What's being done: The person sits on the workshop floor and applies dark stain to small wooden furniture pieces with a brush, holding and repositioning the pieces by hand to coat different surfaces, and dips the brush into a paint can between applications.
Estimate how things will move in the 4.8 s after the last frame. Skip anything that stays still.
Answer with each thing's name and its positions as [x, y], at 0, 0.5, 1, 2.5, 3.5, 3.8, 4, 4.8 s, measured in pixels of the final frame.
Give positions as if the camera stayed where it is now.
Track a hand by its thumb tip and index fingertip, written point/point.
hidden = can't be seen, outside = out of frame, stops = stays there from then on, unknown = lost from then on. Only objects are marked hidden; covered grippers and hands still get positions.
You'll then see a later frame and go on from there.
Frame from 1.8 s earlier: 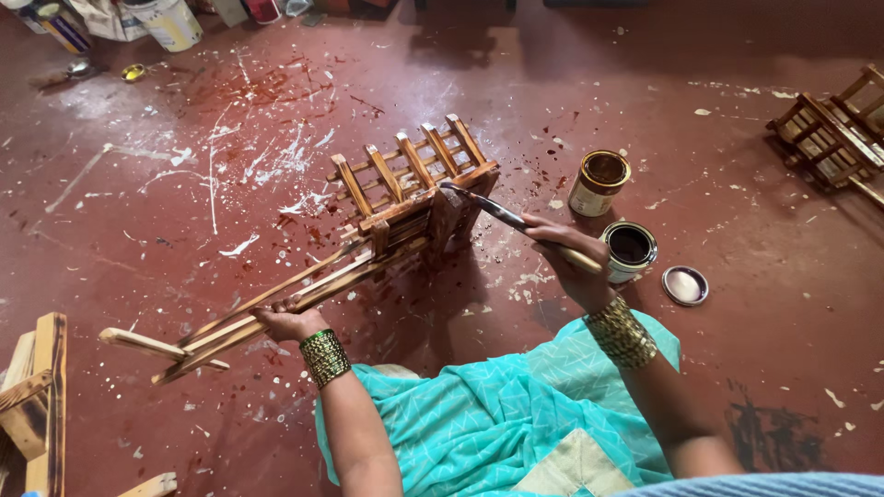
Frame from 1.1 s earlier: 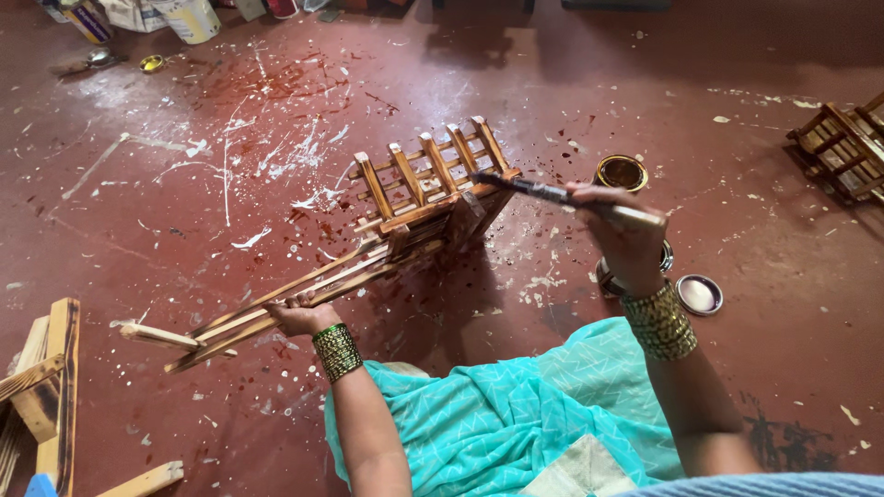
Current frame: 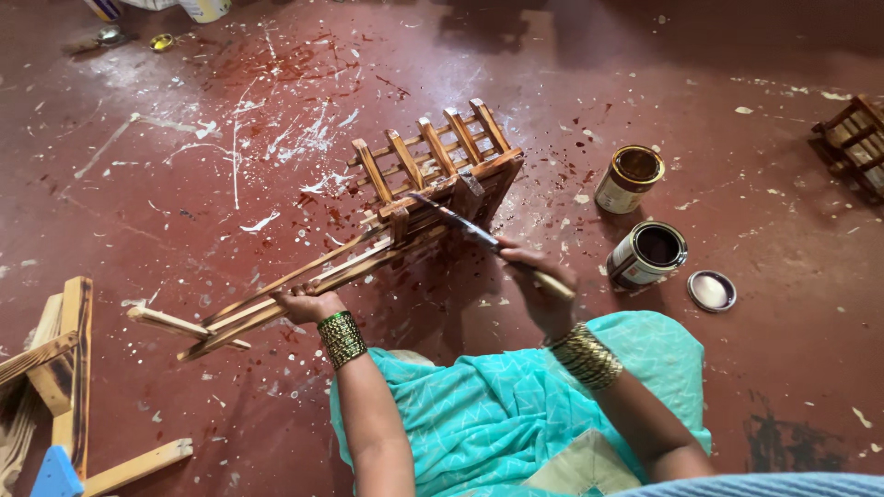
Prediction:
miniature wooden bullock cart: [418, 203] [413, 200] [413, 199] [417, 200] [423, 197] [422, 197] [421, 197] [444, 182]
paintbrush: [490, 242] [472, 261] [436, 293] [435, 289] [476, 236] [464, 251] [463, 271] [531, 148]
left hand: [262, 286]/[288, 297] [261, 288]/[276, 290] [261, 290]/[274, 289] [268, 287]/[283, 291] [274, 279]/[282, 277] [275, 280]/[285, 279] [276, 280]/[286, 279] [314, 226]/[317, 234]
right hand: [508, 267]/[506, 252] [487, 286]/[487, 274] [459, 327]/[448, 315] [458, 313]/[444, 308] [485, 274]/[474, 260] [471, 294]/[460, 281] [464, 291]/[465, 281] [524, 146]/[544, 142]

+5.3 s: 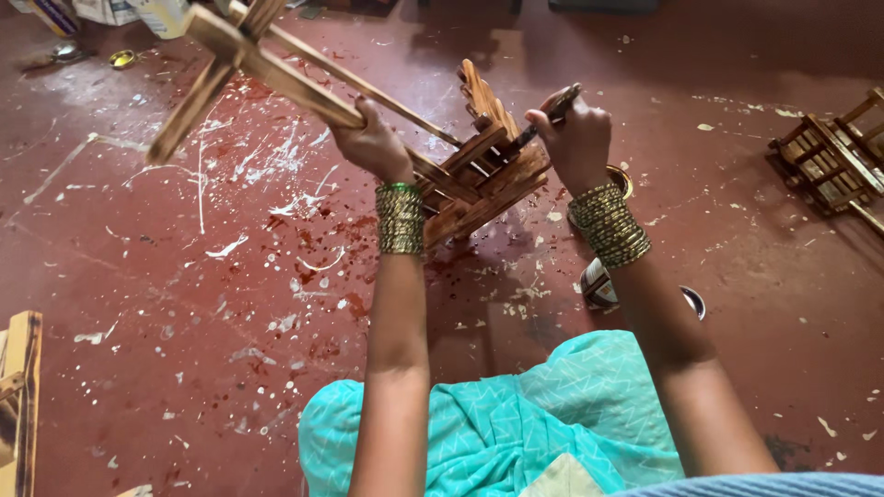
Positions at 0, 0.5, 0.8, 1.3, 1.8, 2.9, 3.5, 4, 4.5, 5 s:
miniature wooden bullock cart: [470, 163] [499, 160] [505, 156] [515, 154] [517, 157] [519, 160] [521, 158] [533, 158] [490, 171] [497, 171]
paintbrush: [539, 121] [569, 150] [563, 149] [566, 154] [595, 156] [588, 175] [574, 182] [574, 180] [583, 176] [588, 183]
left hand: [359, 102]/[324, 99] [452, 52]/[422, 49] [462, 49]/[437, 44] [480, 50]/[456, 47] [493, 48]/[465, 40] [496, 50]/[464, 37] [501, 50]/[476, 42] [520, 51]/[494, 49] [552, 55]/[521, 46] [563, 62]/[528, 42]
right hand: [529, 112]/[546, 113] [558, 142]/[573, 142] [550, 142]/[565, 146] [556, 146]/[568, 146] [603, 141]/[607, 143] [586, 184]/[583, 177] [570, 185]/[571, 179] [571, 181]/[574, 172] [581, 182]/[583, 173] [586, 187]/[589, 177]

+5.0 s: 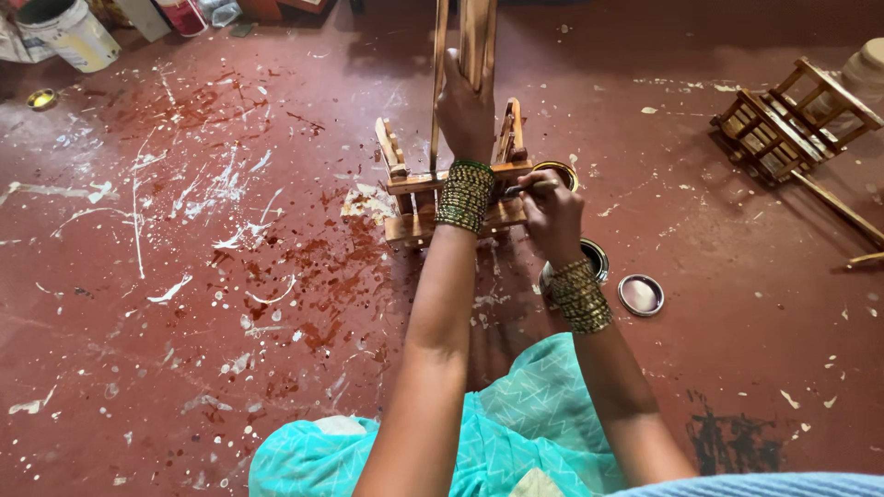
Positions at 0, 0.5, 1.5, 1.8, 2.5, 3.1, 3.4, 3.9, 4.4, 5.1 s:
miniature wooden bullock cart: [437, 182] [487, 171] stops
paintbrush: [525, 188] [520, 183] [522, 188] [521, 195] [546, 191] [541, 196] [543, 194] [552, 193] [540, 196] [586, 197]
left hand: [486, 65]/[448, 48] [494, 54]/[454, 32] [492, 63]/[436, 36] [491, 61]/[438, 33] [489, 59]/[435, 31] stops
right hand: [523, 192]/[524, 181] [519, 186]/[520, 177] [521, 192]/[522, 183] [523, 195]/[521, 186] [558, 199]/[562, 183] [552, 197]/[557, 177] [550, 199]/[556, 189] [556, 199]/[562, 189] [545, 201]/[552, 194] [596, 204]/[611, 185]

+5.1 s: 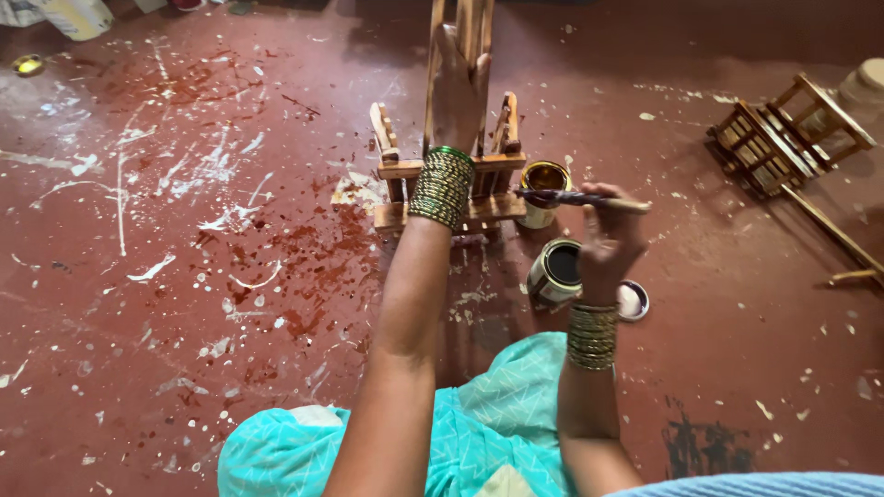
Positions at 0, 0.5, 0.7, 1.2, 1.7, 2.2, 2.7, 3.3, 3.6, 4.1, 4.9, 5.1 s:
paintbrush: [577, 199] [620, 245] [608, 247] [635, 249] [612, 216] [566, 200] [542, 205] [530, 208] [525, 207] [522, 210] [530, 205] [543, 206]
left hand: [488, 50]/[432, 17] [479, 62]/[423, 28] [478, 62]/[422, 31] [479, 57]/[441, 32] [487, 41]/[422, 1] [488, 41]/[426, 4] [487, 47]/[431, 11] stops
right hand: [587, 206]/[602, 187] [626, 243]/[638, 229] [613, 245]/[623, 232] [645, 252]/[661, 239] [634, 220]/[648, 212] [569, 209]/[583, 195] [546, 211]/[556, 205] [526, 214]/[536, 209] [521, 214]/[530, 211] [521, 212]/[527, 205] [527, 210]/[536, 196] [539, 208]/[548, 194]

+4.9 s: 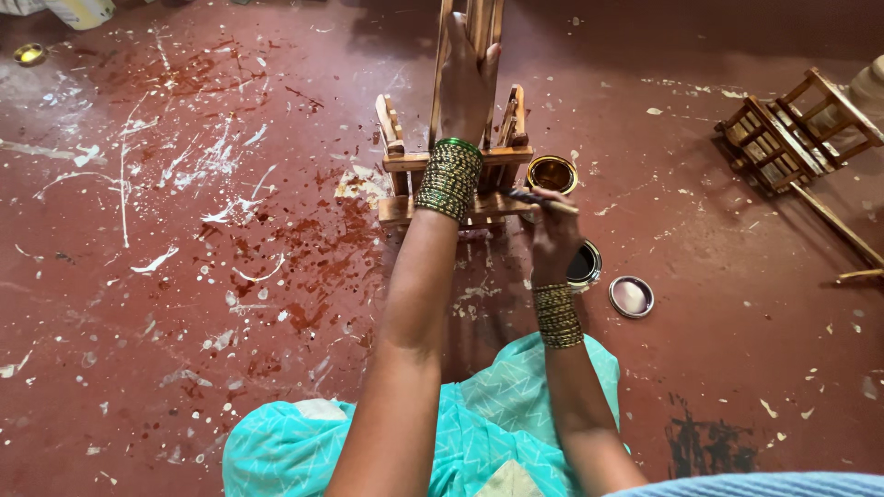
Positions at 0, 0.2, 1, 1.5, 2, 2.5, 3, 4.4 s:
miniature wooden bullock cart: [488, 159] [488, 158] [482, 159] [475, 159] [474, 159] [462, 168] [453, 154] [353, 188]
paintbrush: [536, 200] [549, 201] [546, 205] [480, 224] [498, 230] [474, 281] [508, 248] [493, 251]
left hand: [498, 42]/[439, 3] [497, 41]/[438, 5] [498, 40]/[435, 1] [504, 32]/outside [502, 31]/outside [502, 42]/outside [475, 25]/outside [156, 121]/[120, 125]
right hand: [532, 205]/[542, 192] [545, 203]/[554, 190] [559, 209]/[571, 197] [476, 228]/[482, 217] [493, 245]/[510, 239] [466, 282]/[475, 278] [508, 257]/[518, 247] [502, 267]/[510, 259]

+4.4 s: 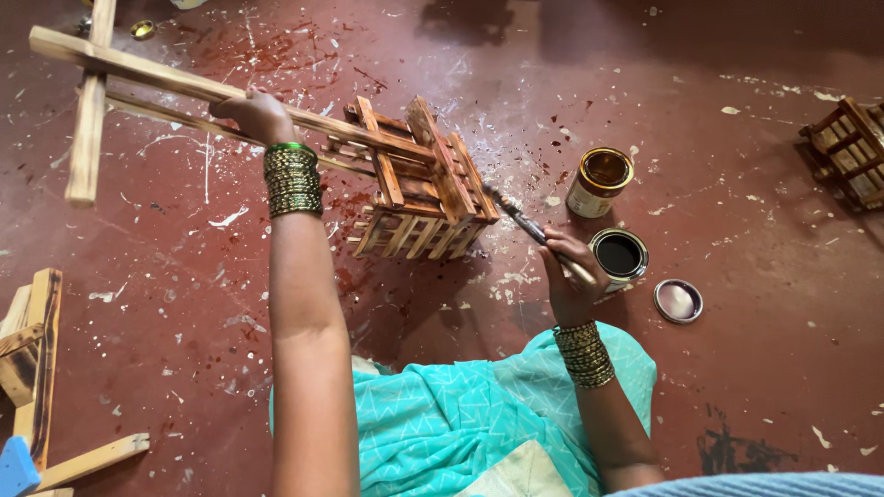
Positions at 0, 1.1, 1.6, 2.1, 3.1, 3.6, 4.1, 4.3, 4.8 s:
miniature wooden bullock cart: [407, 166] [383, 179] [399, 169] [411, 141] [340, 200] [336, 218] [337, 223] [354, 213] [413, 201]
paintbrush: [536, 233] [480, 292] [534, 260] [632, 263] [557, 284] [529, 287] [544, 284] [557, 279] [595, 279]
left hand: [243, 89]/[213, 91] [216, 167]/[188, 169] [235, 50]/[234, 53] outside/[412, 6] [159, 220]/[203, 212] [163, 305]/[205, 290] [188, 306]/[213, 292] [203, 280]/[224, 270] [254, 235]/[285, 226]
right hand: [542, 250]/[551, 243] [487, 316]/[486, 306] [540, 285]/[547, 277] [648, 289]/[664, 286] [568, 304]/[580, 298] [539, 306]/[547, 297] [552, 302]/[563, 293] [565, 296]/[579, 288] [604, 295]/[618, 290]

